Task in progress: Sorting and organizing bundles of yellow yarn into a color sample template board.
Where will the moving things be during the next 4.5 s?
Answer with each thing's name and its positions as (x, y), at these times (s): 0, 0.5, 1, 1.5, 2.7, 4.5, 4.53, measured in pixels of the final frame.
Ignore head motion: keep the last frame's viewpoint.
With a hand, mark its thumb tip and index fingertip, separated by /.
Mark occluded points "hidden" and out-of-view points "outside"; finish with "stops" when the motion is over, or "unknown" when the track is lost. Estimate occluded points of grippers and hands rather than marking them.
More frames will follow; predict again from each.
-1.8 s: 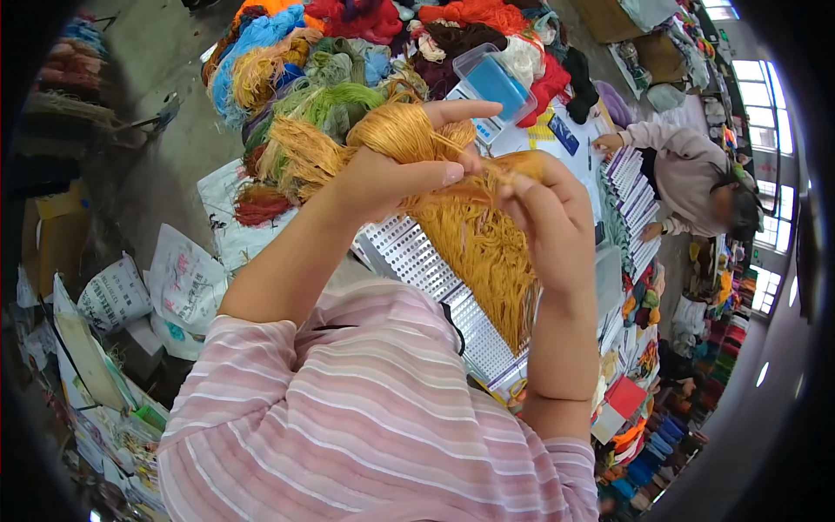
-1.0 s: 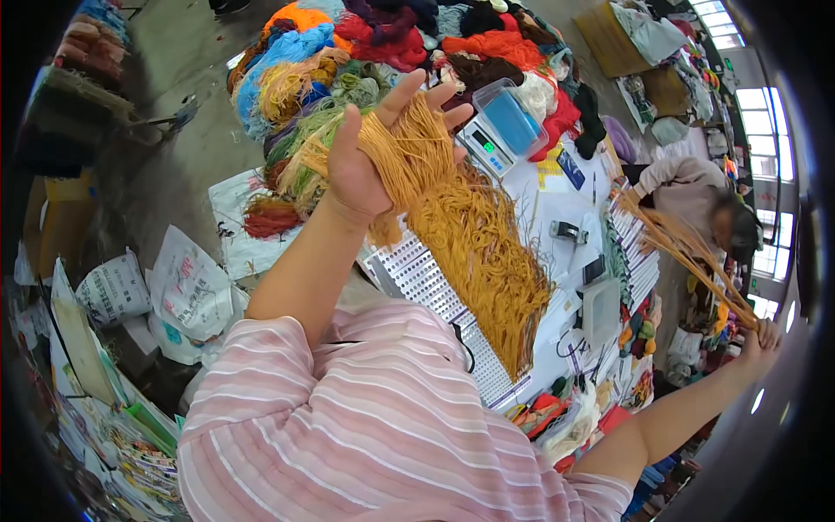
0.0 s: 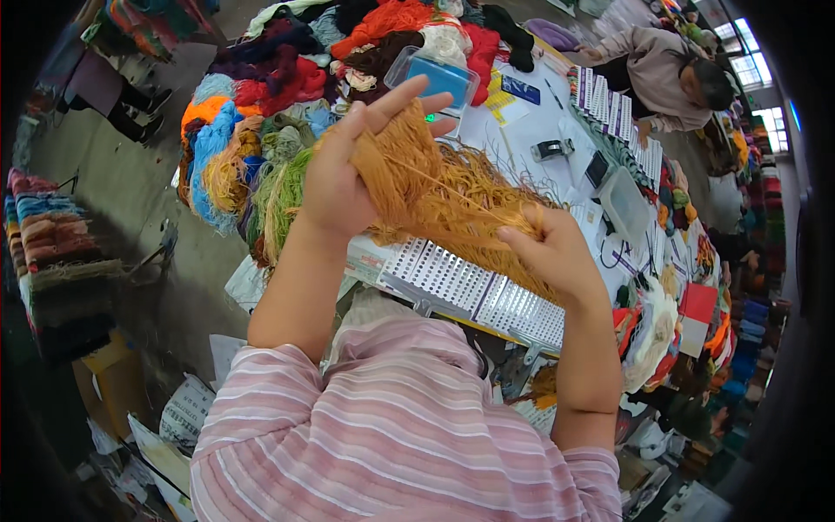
large golden-yellow yarn bundle: (395, 163) (269, 238) (215, 344) (335, 272) (368, 248) (365, 262) (365, 263)
thin golden-yellow yarn strand: (502, 224) (547, 273) (613, 301) (536, 275) (470, 260) (454, 256) (453, 256)
left hand: (352, 100)/(418, 76) (106, 301)/(96, 271) (133, 394)/(133, 397) (300, 252)/(304, 242) (397, 229)/(394, 233) (388, 230)/(396, 225) (391, 230)/(400, 227)
right hand: (498, 239)/(503, 236) (666, 300)/(660, 304) (652, 295)/(640, 288) (506, 248)/(494, 248) (403, 226)/(403, 229) (408, 244)/(412, 228) (409, 244)/(414, 226)

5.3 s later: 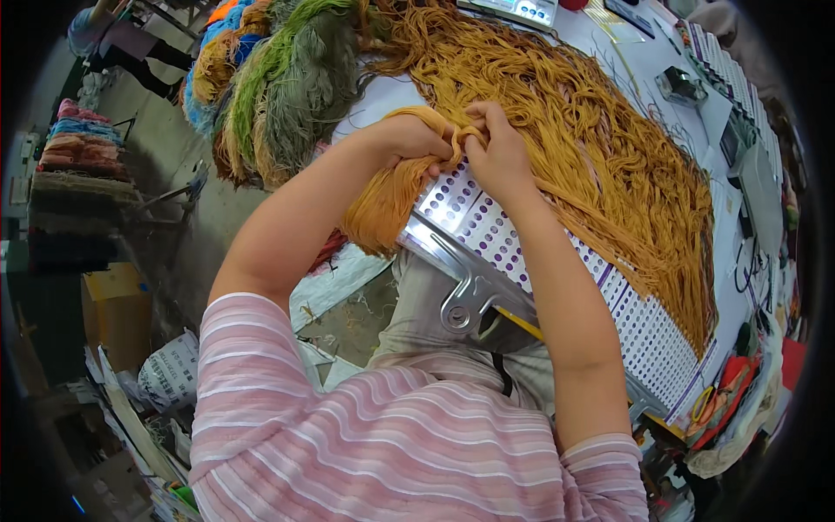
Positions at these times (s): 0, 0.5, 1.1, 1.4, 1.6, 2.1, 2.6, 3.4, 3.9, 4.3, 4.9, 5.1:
large golden-yellow yarn bundle: (389, 196) (349, 173) (318, 163) (300, 130) (314, 120) (378, 223) (414, 308) (325, 160) (365, 144) (398, 186) (371, 175) (386, 177)
thin golden-yellow yarn strand: (476, 137) (434, 128) (388, 117) (379, 83) (388, 71) (363, 50) stops
thin golden-yellow yarn strand: hidden hidden hidden hidden hidden hidden hidden (718, 191) (598, 234) (583, 222) (564, 208) (566, 213)
left hand: (452, 153)/(464, 149) (384, 105)/(382, 113) (299, 84)/(301, 93) (248, 10)/(255, 15) outside (253, 110)/(430, 53) (252, 215)/(442, 150) (318, 93)/(337, 87) (459, 142)/(461, 148) (466, 148)/(461, 152) (421, 93)/(417, 106) (432, 104)/(441, 115)
right hand: (470, 136)/(474, 110) (461, 150)/(474, 150) (456, 150)/(467, 146) (450, 154)/(462, 138) (456, 152)/(469, 140) (483, 189)/(493, 150) (480, 262)/(484, 239) (731, 201)/(721, 170) (477, 145)/(475, 153) (476, 157)/(476, 151) (480, 160)/(483, 150) (486, 157)/(493, 156)

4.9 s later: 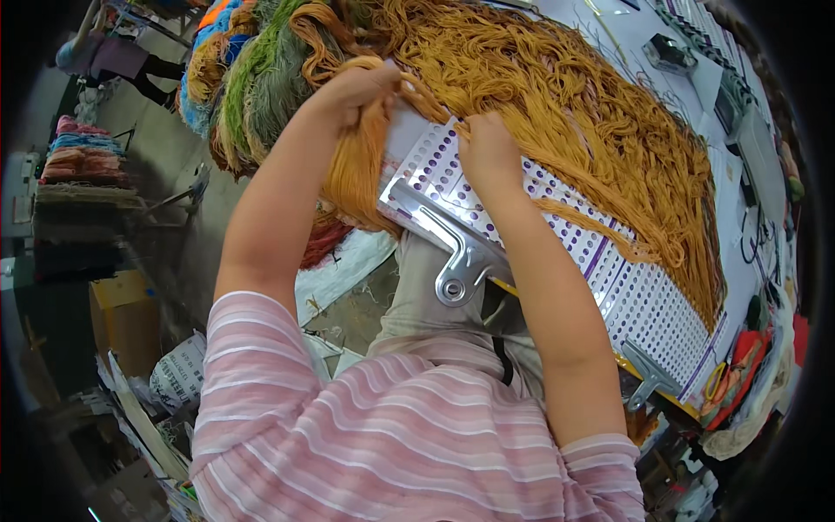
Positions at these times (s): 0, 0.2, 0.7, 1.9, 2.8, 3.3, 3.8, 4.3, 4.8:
large golden-yellow yarn bundle: (359, 157) (372, 157) (386, 163) (404, 166) (401, 167) (402, 167) (395, 164) (322, 140) (316, 138)
thin golden-yellow yarn strand: (555, 176) (557, 180) (558, 181) (483, 106) (492, 162) (495, 167) (528, 157) (425, 105) (392, 105)
left hand: (402, 74)/(399, 86) (413, 83)/(422, 92) (432, 99)/(451, 93) (456, 120)/(462, 117) (448, 120)/(453, 120) (450, 121)/(455, 122) (449, 106)/(450, 112) (318, 68)/(319, 80) (298, 83)/(302, 88)
right hand: (465, 133)/(468, 124) (471, 131)/(478, 129) (471, 145)/(483, 138) (475, 93)/(476, 92) (486, 124)/(485, 119) (547, 44)/(552, 40) (453, 132)/(459, 119) (462, 126)/(471, 126) (465, 121)/(472, 122)

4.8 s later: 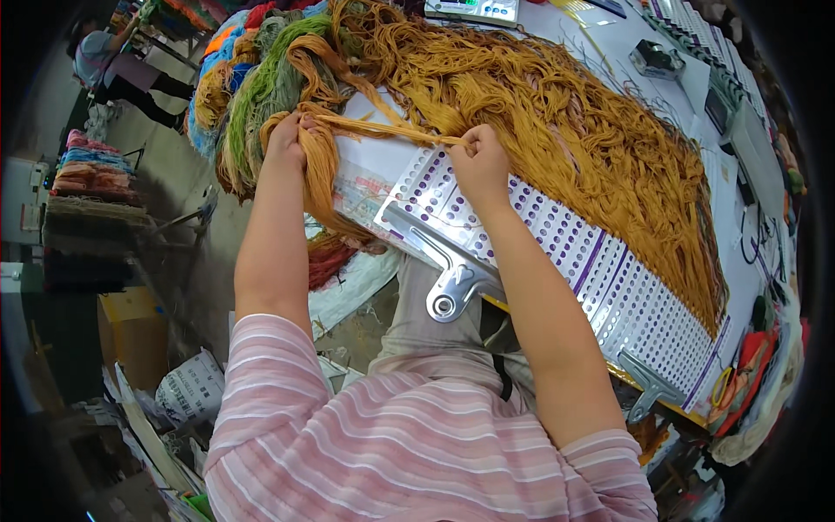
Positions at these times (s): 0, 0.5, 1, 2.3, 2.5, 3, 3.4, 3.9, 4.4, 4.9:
large golden-yellow yarn bundle: (318, 163) (306, 167) (305, 119) (270, 208) (291, 168) (379, 145) (397, 188) (366, 176) (391, 190) (396, 194)
thin golden-yellow yarn strand: (389, 130) (376, 126) (378, 81) (366, 70) stops
thin golden-yellow yarn strand: hidden hidden hidden (731, 311) (712, 175) (590, 232) (582, 233) (557, 215) (553, 213) (541, 203)
left hand: (301, 110)/(304, 115) (273, 97)/(279, 100) (289, 9)/(300, 13) (154, 164)/(152, 154) (276, 106)/(295, 102) (455, 153)/(458, 160) (458, 156)/(456, 160) (410, 107)/(409, 118) (440, 141)/(462, 140) (457, 151)/(454, 152)

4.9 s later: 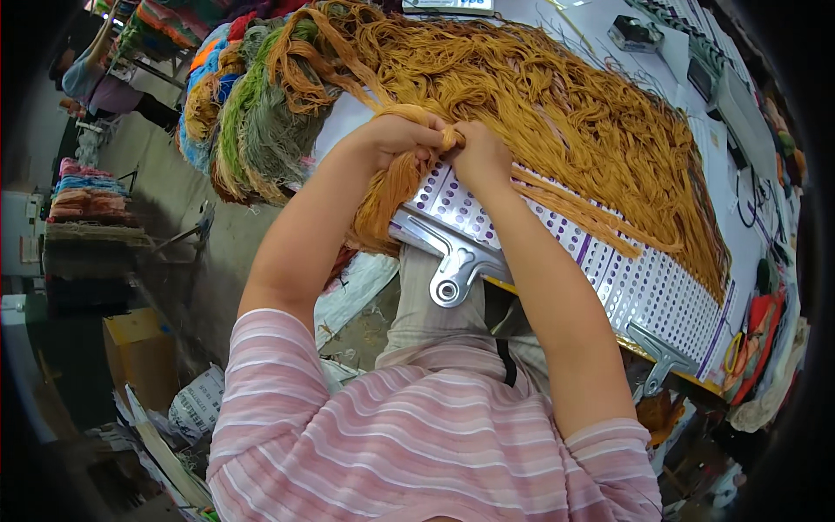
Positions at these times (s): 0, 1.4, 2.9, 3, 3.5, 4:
large golden-yellow yarn bundle: (391, 185) (321, 136) (262, 220) (319, 164) (362, 134) (369, 128)
thin golden-yellow yarn strand: (535, 183) (381, 88) (377, 71) stops
thin golden-yellow yarn strand: hidden hidden (728, 276) (704, 156) (596, 172) (600, 178)
left hand: (449, 139)/(445, 140) (320, 31)/(334, 37) (202, 135)/(211, 125) (323, 105)/(331, 96) (432, 134)/(431, 129) (428, 131)/(425, 128)
right hand: (448, 147)/(453, 137) (460, 149)/(467, 137) (784, 227)/(792, 185) (690, 157)/(684, 124) (475, 132)/(476, 144) (477, 132)/(474, 146)

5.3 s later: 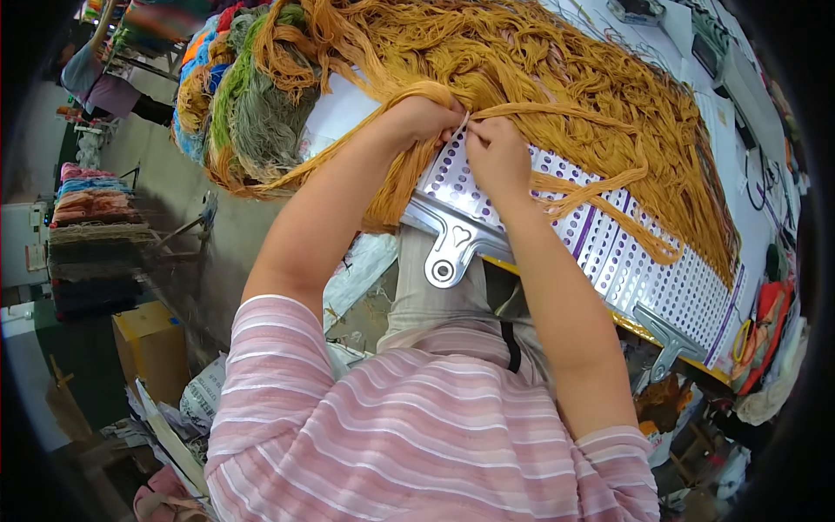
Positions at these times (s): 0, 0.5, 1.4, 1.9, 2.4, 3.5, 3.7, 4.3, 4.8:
large golden-yellow yarn bundle: (404, 170) (380, 158) (413, 174) (373, 175) (381, 151) (333, 168) stops
thin golden-yellow yarn strand: (600, 144) (583, 149) (567, 146) (539, 161) (445, 102) (408, 117) stops
left hand: (464, 121)/(463, 128) (404, 84)/(413, 95) (469, 126)/(469, 126) (408, 110)/(409, 118) (381, 67)/(376, 77) (299, 102)/(305, 112) stops
right hand: (471, 129)/(471, 128) (475, 133)/(478, 124) (482, 119)/(481, 102) (464, 130)/(473, 125) (461, 126)/(472, 122) (473, 118)/(479, 114) (467, 125)/(478, 122) (479, 110)/(482, 113) (480, 109)/(482, 112)

